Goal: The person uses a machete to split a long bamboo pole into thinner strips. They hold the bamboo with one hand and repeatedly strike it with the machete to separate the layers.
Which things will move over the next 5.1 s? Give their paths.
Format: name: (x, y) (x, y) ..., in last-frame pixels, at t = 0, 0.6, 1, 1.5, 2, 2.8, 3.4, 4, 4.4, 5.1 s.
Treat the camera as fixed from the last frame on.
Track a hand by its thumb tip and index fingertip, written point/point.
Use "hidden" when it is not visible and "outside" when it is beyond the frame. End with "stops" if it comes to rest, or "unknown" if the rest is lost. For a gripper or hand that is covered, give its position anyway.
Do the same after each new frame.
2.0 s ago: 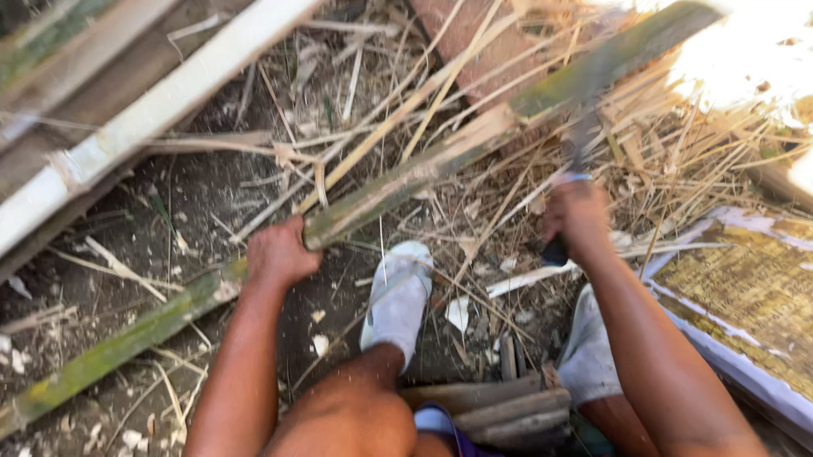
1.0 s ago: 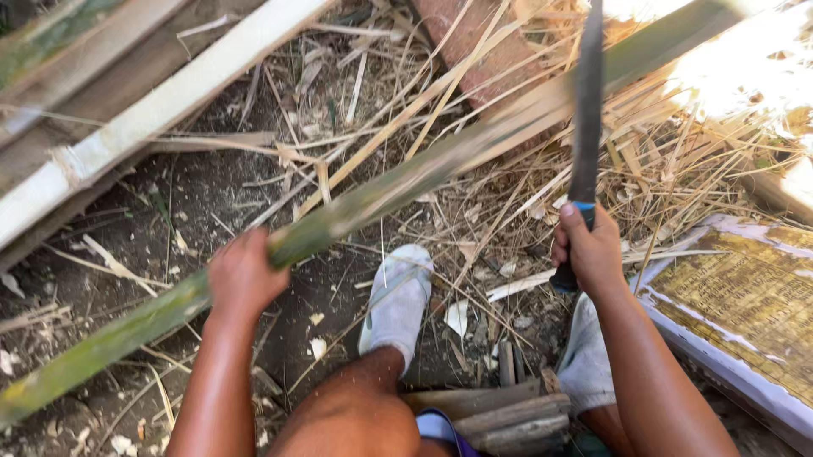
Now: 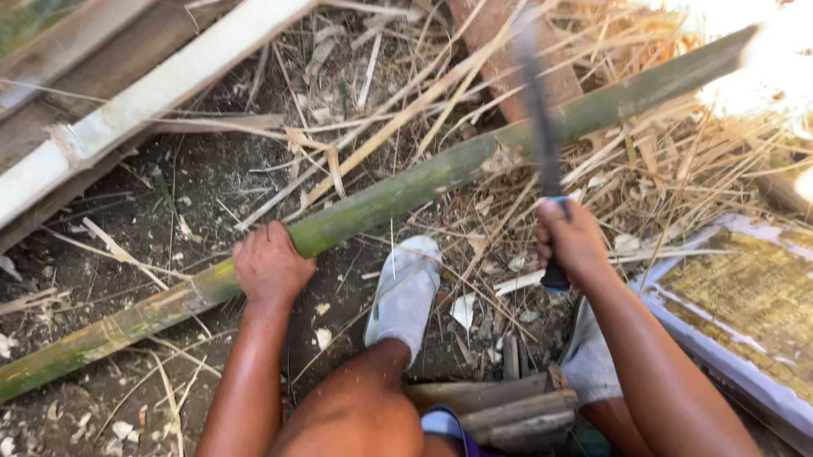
machete with black and blue handle: (544, 146) (406, 218) (509, 151) (524, 146) (654, 131) (504, 178) (615, 126) (621, 115) (583, 125) (641, 106)
green bamboo strip: (406, 190) (398, 190) (394, 192) (396, 191) (425, 173) (463, 162) (464, 166) (467, 172) (463, 157) (472, 151)
left hand: (311, 258)/(282, 241) (309, 246)/(285, 226) (295, 248)/(262, 249) (292, 252)/(261, 249) (298, 263)/(275, 241) (374, 228)/(348, 201) (375, 231)/(351, 206) (384, 228)/(364, 202) (379, 222)/(358, 195) (382, 221)/(358, 195)
right hand: (545, 204)/(545, 220) (447, 256)/(456, 256) (513, 217)/(521, 230) (520, 200)/(519, 217) (620, 187)/(609, 200) (560, 214)/(570, 212) (642, 185)/(653, 177) (642, 174)/(653, 168) (658, 169)/(665, 166) (655, 159)/(668, 157)

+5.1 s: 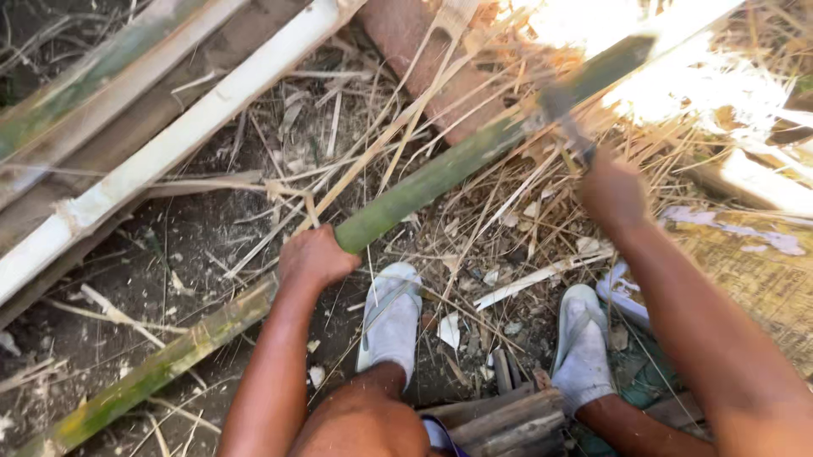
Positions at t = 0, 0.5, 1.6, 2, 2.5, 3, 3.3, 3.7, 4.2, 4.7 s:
machete with black and blue handle: (565, 124) (643, 166) (433, 175) (434, 184) (439, 194) (493, 154) (455, 163) (414, 219) (392, 237) (500, 179)
green bamboo strip: (426, 185) (427, 179) (354, 215) (355, 211) (351, 219) (350, 216) (351, 202) (353, 209) (353, 209) (405, 175)
left hand: (353, 261)/(329, 241) (367, 245)/(347, 221) (271, 281)/(251, 273) (270, 282)/(251, 275) (275, 286)/(256, 277) (269, 285)/(257, 276) (269, 286)/(258, 271) (264, 287)/(257, 274) (270, 286)/(261, 273) (390, 240)/(381, 200)
right hand: (589, 167)/(600, 163) (625, 175)/(652, 176) (452, 231)/(467, 239) (452, 228)/(462, 237) (468, 224)/(478, 235) (493, 206)/(497, 219) (476, 218)/(485, 226) (432, 260)/(448, 262) (426, 285)/(441, 282) (500, 228)/(506, 242)

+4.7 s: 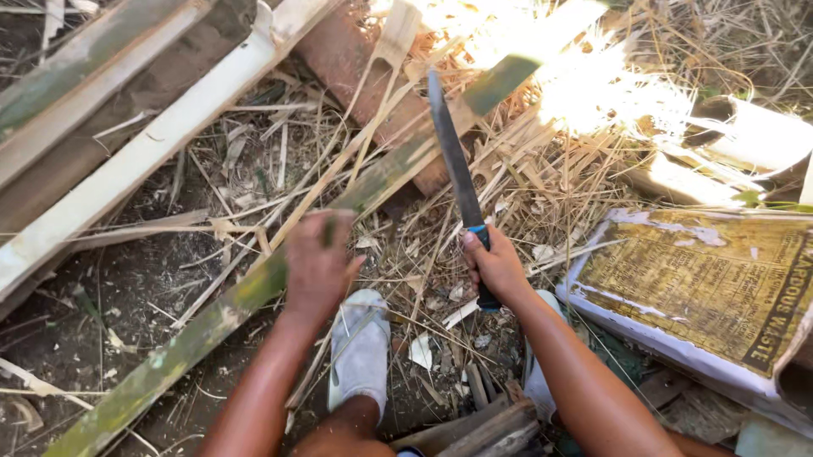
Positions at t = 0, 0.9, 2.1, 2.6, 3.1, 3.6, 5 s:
machete with black and blue handle: (462, 188) (400, 190) (350, 238) (433, 152) (473, 151) (438, 191) (416, 156)
green bamboo strip: (368, 190) (302, 249) (314, 232) (318, 241) (318, 246) (324, 255) (326, 247)
left hand: (359, 257)/(346, 218) (314, 275)/(273, 244) (245, 325)/(213, 315) (256, 328)/(224, 326) (244, 351)/(205, 323) (248, 372)/(217, 355) (250, 364)/(234, 345)
right hand: (466, 236)/(474, 248) (419, 247)/(429, 251) (396, 253)/(410, 255) (430, 211)/(439, 228) (478, 180)/(473, 196) (451, 239)/(466, 217) (461, 212)/(472, 213)

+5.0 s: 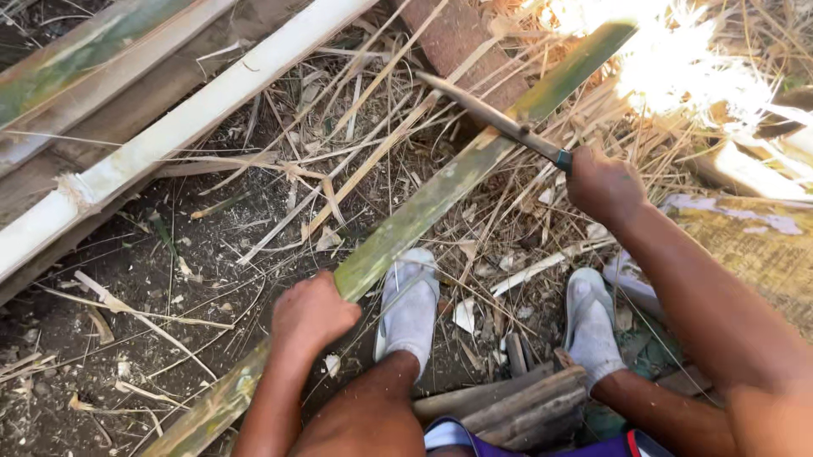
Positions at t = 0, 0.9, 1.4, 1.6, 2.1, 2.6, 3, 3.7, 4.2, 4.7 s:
machete with black and blue handle: (514, 129) (531, 130) (519, 135) (540, 158) (745, 66) (524, 133) (517, 145) (564, 129) (470, 219) (491, 190)
green bamboo strip: (426, 207) (435, 205) (430, 207) (436, 210) (475, 170) (474, 150) (452, 157) (489, 157) (510, 169) (502, 153)
left hand: (350, 309)/(328, 291) (353, 315)/(336, 296) (350, 310)/(332, 293) (347, 315)/(327, 301) (351, 311)/(325, 293) (453, 213)/(411, 150) (287, 315)/(272, 291) (357, 274)/(338, 271) (374, 301)/(354, 289) (362, 287)/(339, 275)
right hand: (554, 188)/(562, 191) (587, 157)/(605, 161) (576, 195)/(584, 193) (573, 192)/(581, 185) (696, 142)/(715, 141) (525, 213)/(548, 211) (531, 217)/(547, 203) (579, 199)/(596, 202) (518, 240)/(537, 233) (531, 223)/(541, 220)

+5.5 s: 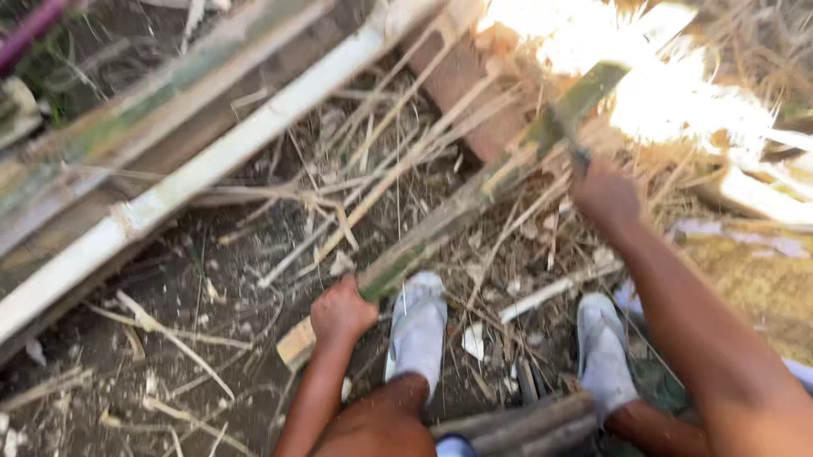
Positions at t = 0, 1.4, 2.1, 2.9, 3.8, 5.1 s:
machete with black and blue handle: (568, 137) (629, 155) (613, 176) (613, 176) (613, 176) (708, 175)
green bamboo strip: (502, 175) (534, 141) (556, 133) (536, 45) hidden hidden
bunch of thin bamboo shavings: (406, 159) (406, 159) (406, 159) (406, 159) (435, 121) (572, 117)
left hand: (369, 298)/(353, 288) (346, 328)/(316, 289) (347, 356)/(328, 337) (407, 244)/(385, 191) (407, 148)/(362, 103) (485, 190)/(480, 190)
right hand: (568, 170)/(582, 190) (593, 207)/(615, 198) (533, 165)/(532, 153) (453, 151)/(440, 151) (515, 188)/(509, 183) (620, 260)/(615, 249)

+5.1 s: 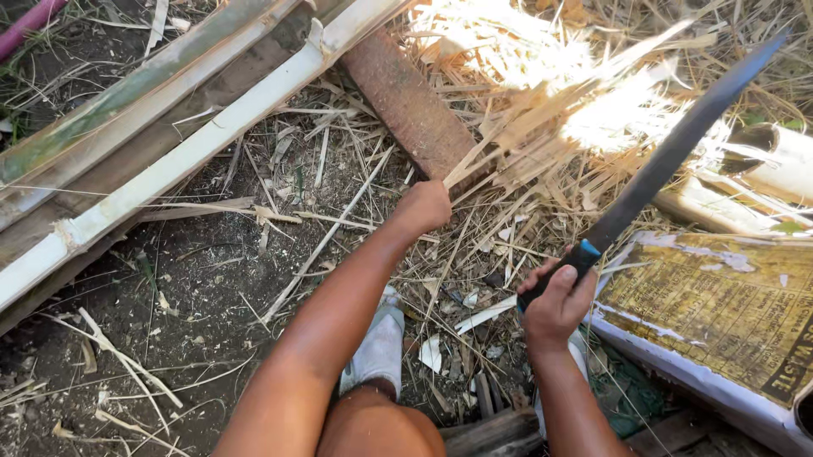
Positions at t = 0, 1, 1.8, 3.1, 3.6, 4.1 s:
machete with black and blue handle: (652, 178) (499, 213) (372, 309) (529, 185) (582, 113) (619, 42)
pale white bamboo strip: (197, 149) (197, 149) (242, 264) (429, 188) (460, 158) (379, 135)
left hand: (441, 198)/(439, 198) (330, 188)/(310, 160) (351, 190)/(335, 161) (313, 291)/(248, 202) (334, 256)/(314, 237) (500, 90)/(482, 9)
right hand: (565, 271)/(564, 258) (489, 270)/(492, 275) (352, 311)/(358, 292) (515, 212)/(527, 212) (567, 157)/(576, 157) (594, 100)/(608, 105)

